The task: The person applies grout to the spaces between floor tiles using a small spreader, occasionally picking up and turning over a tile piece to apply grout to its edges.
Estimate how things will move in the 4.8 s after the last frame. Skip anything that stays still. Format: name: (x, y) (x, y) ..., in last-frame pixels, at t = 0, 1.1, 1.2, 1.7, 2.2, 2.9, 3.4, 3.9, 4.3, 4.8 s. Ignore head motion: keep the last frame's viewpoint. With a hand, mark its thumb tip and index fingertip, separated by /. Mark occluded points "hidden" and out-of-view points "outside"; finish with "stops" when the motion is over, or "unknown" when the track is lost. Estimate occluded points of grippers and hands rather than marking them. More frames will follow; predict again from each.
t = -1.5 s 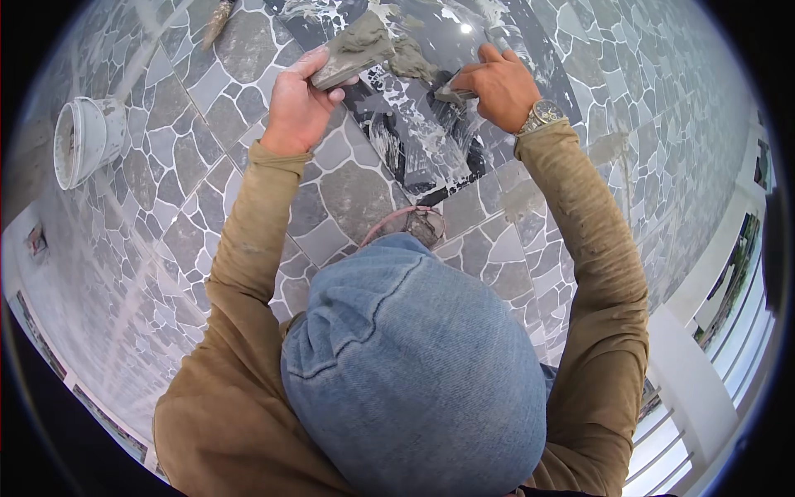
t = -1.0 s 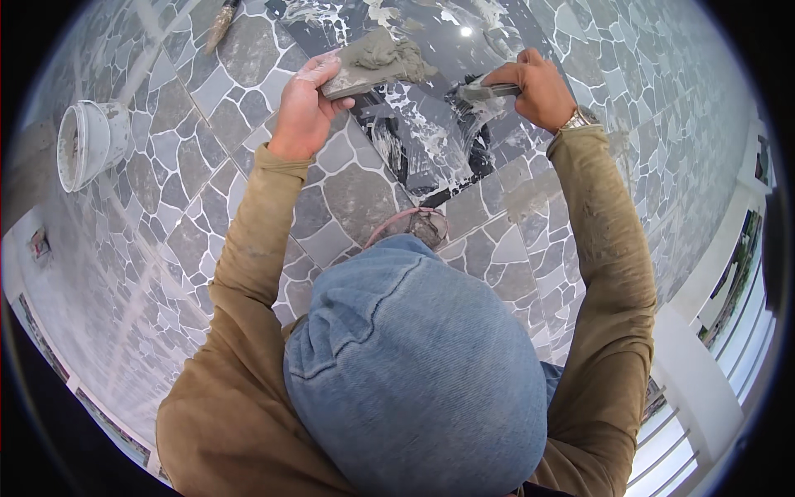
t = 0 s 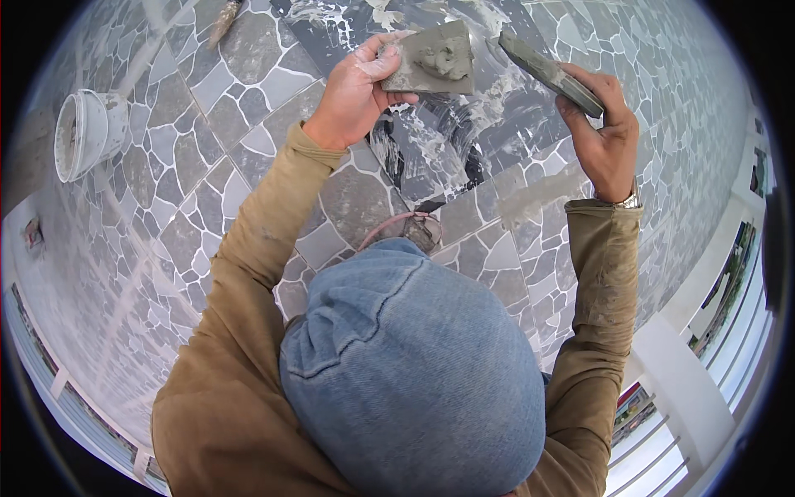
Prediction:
flat rectangular spreader covered in grey grout: (429, 60) (441, 90) (444, 91) (431, 82) (421, 70) (370, 105) (381, 83) (366, 66) (417, 93) (558, 185)
dark rubber grout spreader: (550, 75) (523, 108) (525, 110) (555, 79) (536, 148) (491, 65) (486, 102) (442, 80) (535, 114) (610, 245)
left hand: (391, 48)/(413, 38) (417, 61)/(440, 57) (421, 65)/(443, 59) (401, 65)/(426, 58) (388, 51)/(409, 43) (336, 96)/(352, 82) (350, 75)/(371, 68) (330, 62)/(352, 53) (389, 82)/(405, 77) (549, 159)/(559, 162)
right hand: (576, 107)/(563, 69) (555, 99)/(535, 69) (553, 97)/(531, 70) (576, 97)/(573, 69) (563, 134)/(542, 102) (505, 68)/(501, 52) (504, 104)/(492, 82) (460, 93)/(442, 70) (529, 143)/(528, 103) (602, 264)/(614, 237)

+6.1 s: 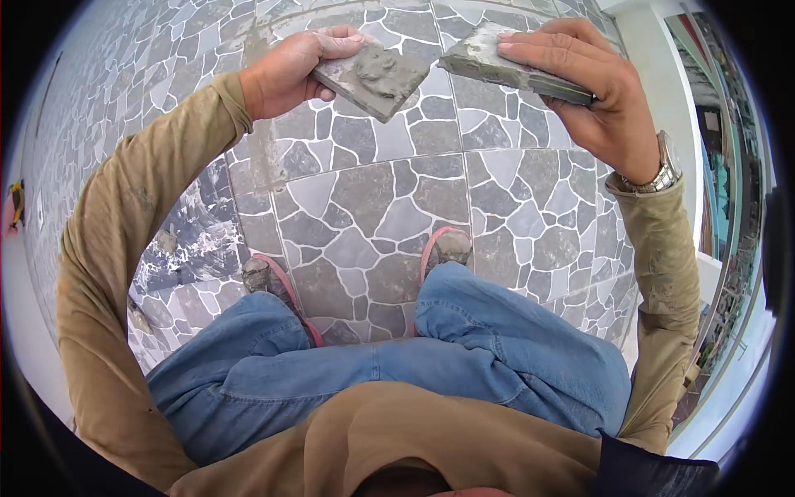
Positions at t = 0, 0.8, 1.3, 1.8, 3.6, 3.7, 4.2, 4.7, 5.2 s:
flat rectangular spreader covered in grey grout: (373, 77) (295, 94) (286, 26) hidden (278, 221) (276, 212) (257, 227) (283, 208) (293, 200)
dark rubber grout spreader: (512, 65) (446, 0) (476, 50) (523, 5) (428, 18) (447, 37) (478, 34) (462, 37) (443, 41)
left hand: (357, 38)/(375, 49) (266, 66)/(289, 67) (255, 19)/(277, 19) (332, 12)/outside (241, 214)/(251, 192) (227, 214)/(237, 193) (212, 223)/(219, 207) (243, 205)/(257, 185) (247, 203)/(262, 183)
right hand: (540, 84)/(504, 46) (452, 5)/outside (501, 45)/(473, 38) (539, 13)/(519, 4) (455, 11)/(431, 11) (468, 24)/(438, 24) (500, 29)/(468, 30) (442, 6)/(423, 3) (470, 46)/(442, 46)

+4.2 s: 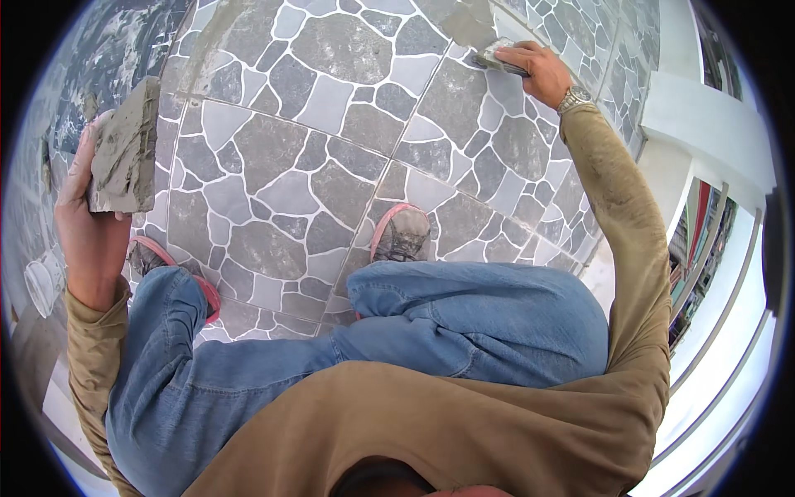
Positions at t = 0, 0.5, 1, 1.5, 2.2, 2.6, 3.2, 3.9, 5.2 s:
flat rectangular spreader covered in grey grout: (125, 152) (154, 141) (169, 135) (164, 151) (168, 131) (174, 67) (401, 77) (400, 80) (387, 45)
dark rubber grout spreader: (501, 58) (480, 50) (456, 41) (484, 26) (456, 89) (444, 49) (501, 105) (510, 70) (488, 60)
left hand: (83, 138)/(105, 115) (116, 127)/(145, 104) (121, 125)/(151, 103) (121, 136)/(151, 115) (130, 115)/(161, 92) (139, 50)/(176, 37) (373, 55)/(384, 53) (376, 62)/(391, 59) (342, 39)/(362, 35)
right hand: (527, 68)/(494, 47) (489, 11)/outside (481, 63)/(451, 44) (497, 33)/(480, 15) (487, 112)/(448, 86) (466, 67)/(449, 51) (525, 97)/(512, 79) (536, 59)/(520, 46) (516, 69)/(498, 41)

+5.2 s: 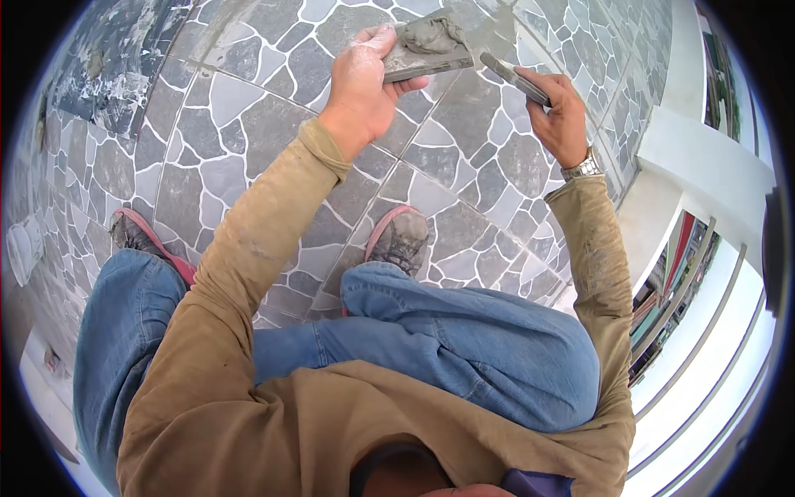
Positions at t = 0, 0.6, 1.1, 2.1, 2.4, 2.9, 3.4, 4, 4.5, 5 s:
flat rectangular spreader covered in grey grout: (426, 46) (375, 39) (394, 34) (404, 88) (309, 56) (99, 55) (97, 83) (100, 77) (82, 94) (89, 76)
dark rubber grout spreader: (514, 78) (491, 41) (516, 61) (467, 111) (481, 78) (460, 106) (431, 159) (407, 164) (465, 125) (436, 107)
left hand: (383, 31)/(402, 31) (340, 24)/(358, 21) (366, 11)/(379, 12) (408, 42)/(422, 48) outside (83, 47)/(114, 29) (79, 107)/(103, 76) (88, 86)/(116, 56) (67, 112)/(90, 75) (75, 92)/(104, 58)
right hand: (540, 92)/(528, 63) (506, 59)/(497, 37) (529, 80)/(516, 53) (510, 139)/(463, 111) (511, 94)/(478, 74) (482, 135)/(449, 114) (449, 183)/(422, 159) (429, 183)/(408, 152) (490, 136)/(463, 112) (454, 129)/(439, 103)

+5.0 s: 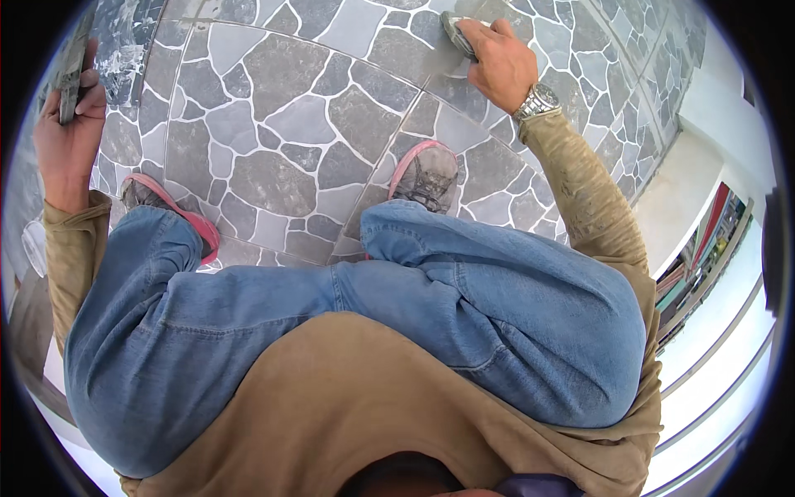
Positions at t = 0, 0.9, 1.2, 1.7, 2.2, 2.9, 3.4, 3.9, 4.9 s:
flat rectangular spreader covered in grey grout: (73, 65) (79, 69) (78, 64) hidden hidden (315, 20) (191, 101) (196, 79) (178, 106)
dark rubber grout spreader: (458, 35) (449, 72) (427, 99) (491, 24) (507, 54) (516, 93) (421, 92) (457, 93) (266, 98)
right hand: (481, 58)/(462, 31) (466, 96)/(452, 58) (453, 123)/(421, 86) (506, 59)/(486, 23) (512, 85)/(508, 45) (537, 116)/(522, 82) (432, 123)/(427, 82) (428, 100)/(451, 90) (295, 109)/(256, 94)

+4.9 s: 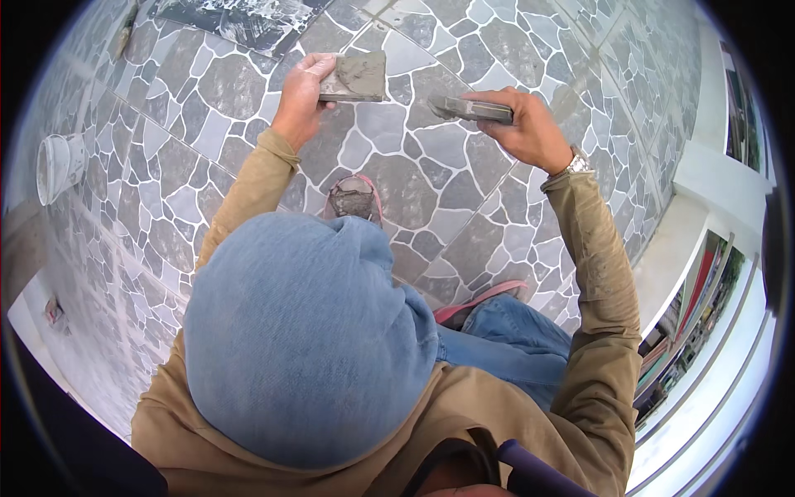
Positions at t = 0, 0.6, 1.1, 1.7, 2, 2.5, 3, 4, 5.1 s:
flat rectangular spreader covered in grey grout: (353, 77) (409, 199) (361, 183) (358, 175) stops
dark rubber grout spreader: (472, 109) (383, 48) (449, 74) (410, 29) (413, 37) (494, 120) (507, 122) (451, 21) (383, 29)
left hand: (337, 62)/(346, 65) (399, 175)/(403, 177) (334, 165)/(341, 161) (330, 159)/(338, 156) stops
right hand: (492, 127)/(465, 103) (392, 59)/(394, 50) (430, 84)/(434, 73) (430, 46)/(409, 31) (424, 34)/(409, 27) (517, 132)/(497, 111) (488, 142)/(496, 118) (442, 37)/(444, 26) (400, 44)/(386, 31)

